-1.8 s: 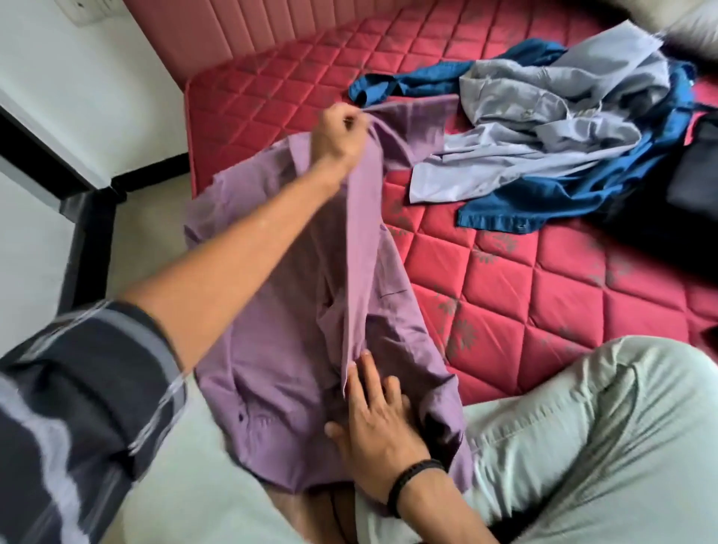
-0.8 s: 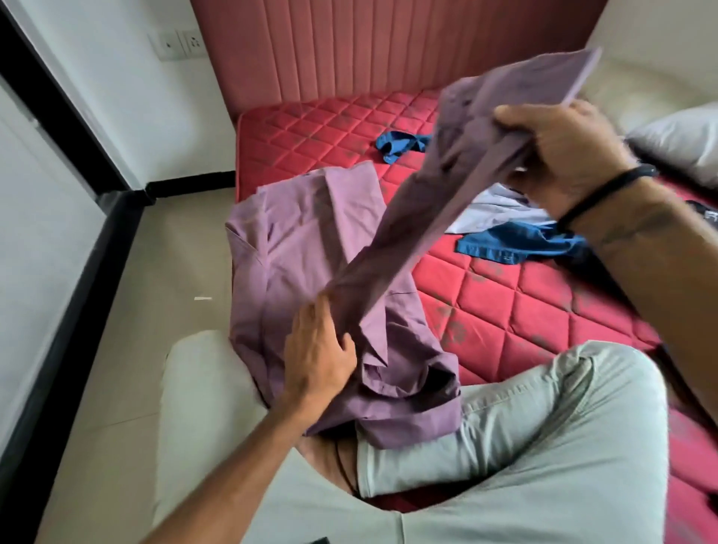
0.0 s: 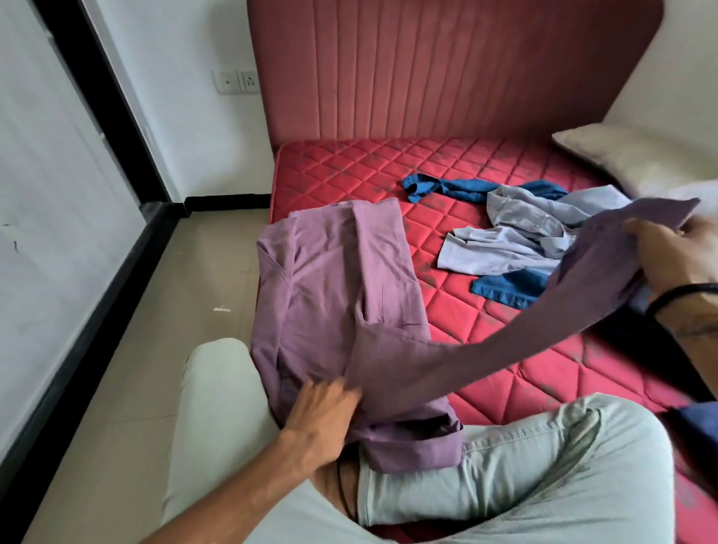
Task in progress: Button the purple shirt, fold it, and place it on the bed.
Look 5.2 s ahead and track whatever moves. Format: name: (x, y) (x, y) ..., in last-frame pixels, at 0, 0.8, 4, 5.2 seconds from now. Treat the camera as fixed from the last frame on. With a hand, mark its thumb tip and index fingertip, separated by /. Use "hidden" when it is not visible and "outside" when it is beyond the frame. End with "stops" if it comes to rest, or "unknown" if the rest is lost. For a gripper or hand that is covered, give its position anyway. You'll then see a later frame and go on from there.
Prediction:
purple shirt: (353, 325) (341, 303) hidden (383, 346)
left hand: (345, 428)/(353, 397) (368, 303)/(381, 329) unknown
right hand: (626, 221)/(636, 224) (362, 216)/(377, 219) unknown

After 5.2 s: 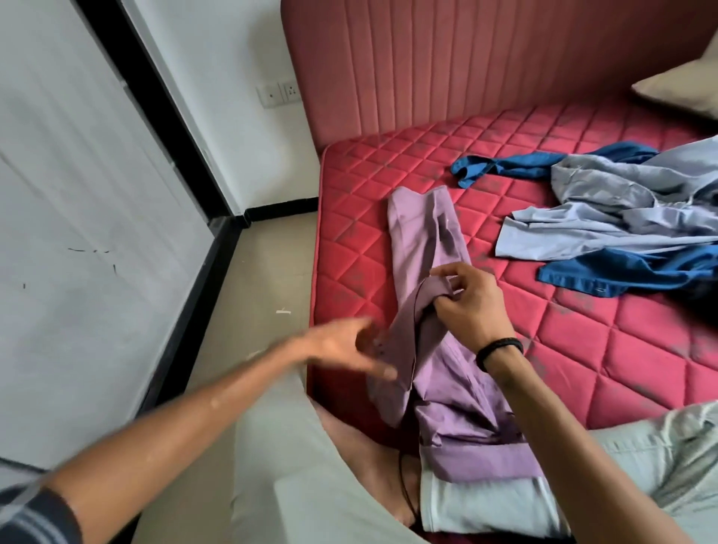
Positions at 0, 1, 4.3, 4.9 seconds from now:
purple shirt: (438, 348) (434, 330) (434, 297) (437, 307)
left hand: (398, 379)/(390, 344) (367, 178)/(396, 175) (311, 174)/(317, 175) (430, 214)/(422, 211)
right hand: (439, 289)/(431, 276) (375, 247)/(371, 182) (411, 383)/(414, 336) (522, 395)/(523, 374)

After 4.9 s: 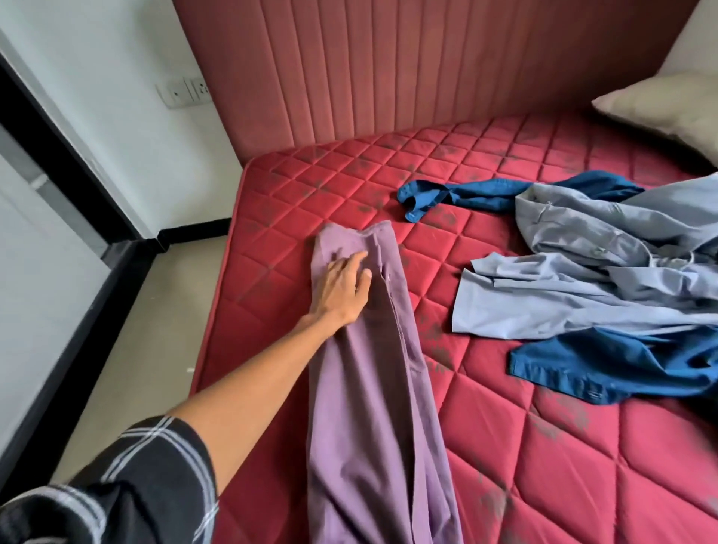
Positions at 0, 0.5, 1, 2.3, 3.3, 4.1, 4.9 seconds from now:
purple shirt: (376, 404) (378, 374) (375, 379) outside (365, 520) (359, 458) (364, 440)
left hand: (363, 270)/(355, 261) (339, 243)/(323, 257) (325, 279)/(320, 263) outside/(356, 526) (293, 502)/(287, 543) (323, 507)/outside (303, 384)/(292, 390)
right hand: outside/(494, 515) (364, 272)/(390, 276) (395, 289)/(398, 276) outside/(413, 494) (433, 495)/(425, 501) (410, 424)/(420, 431) (394, 392)/(416, 388)

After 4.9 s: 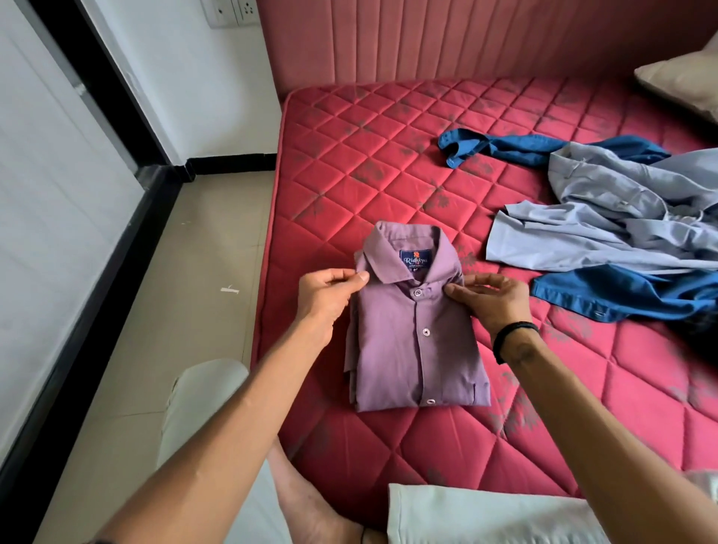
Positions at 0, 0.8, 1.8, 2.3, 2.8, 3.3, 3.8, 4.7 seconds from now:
purple shirt: (415, 325) (415, 345) (404, 342) (523, 350) outside outside outside outside
blue shirt: (623, 292) (623, 292) (623, 292) (623, 292) (623, 292) (623, 292) (623, 292) outside
left hand: (369, 279)/(359, 284) (355, 358)/(362, 384) (348, 335)/(357, 342) (435, 328)/(450, 361) outside outside outside (667, 362)/(643, 362)
right hand: (442, 293)/(461, 291) (470, 342)/(474, 362) (414, 328)/(397, 334) (527, 347)/(498, 342) outside outside outside (709, 301)/(707, 316)

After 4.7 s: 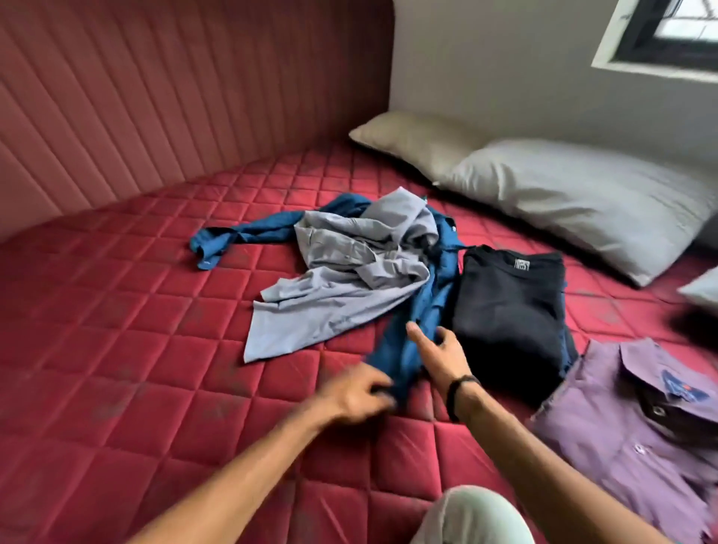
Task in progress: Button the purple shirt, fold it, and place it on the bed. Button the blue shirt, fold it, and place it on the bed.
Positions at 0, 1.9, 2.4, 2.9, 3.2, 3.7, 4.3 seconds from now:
blue shirt: (417, 314) hidden outside outside outside hidden hidden

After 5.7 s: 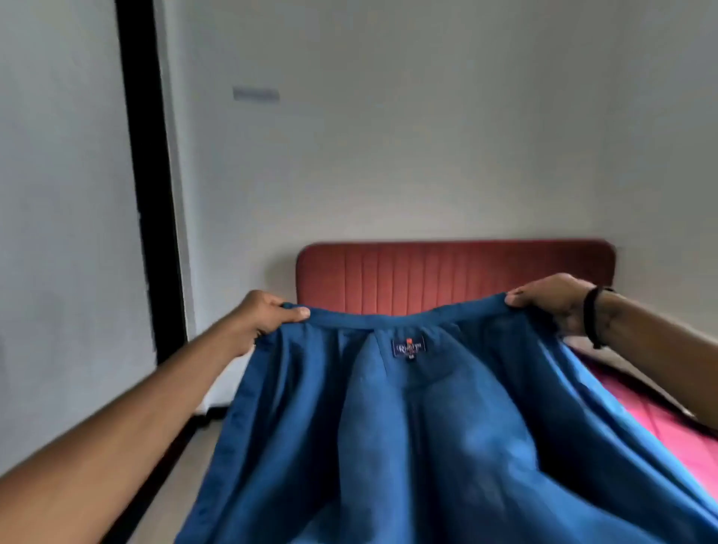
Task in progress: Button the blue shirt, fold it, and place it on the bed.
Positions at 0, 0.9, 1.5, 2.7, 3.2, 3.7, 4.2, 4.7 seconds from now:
blue shirt: (421, 437) outside outside outside outside outside (393, 336) (470, 310)
left hand: (307, 332)/(302, 335) outside outside outside outside (322, 420)/(322, 420) (322, 181)/(308, 174) (354, 235)/(358, 238)
right hand: (507, 324)/(504, 323) outside outside outside outside (463, 448)/(472, 460) (480, 196)/(517, 209) (475, 183)/(516, 134)

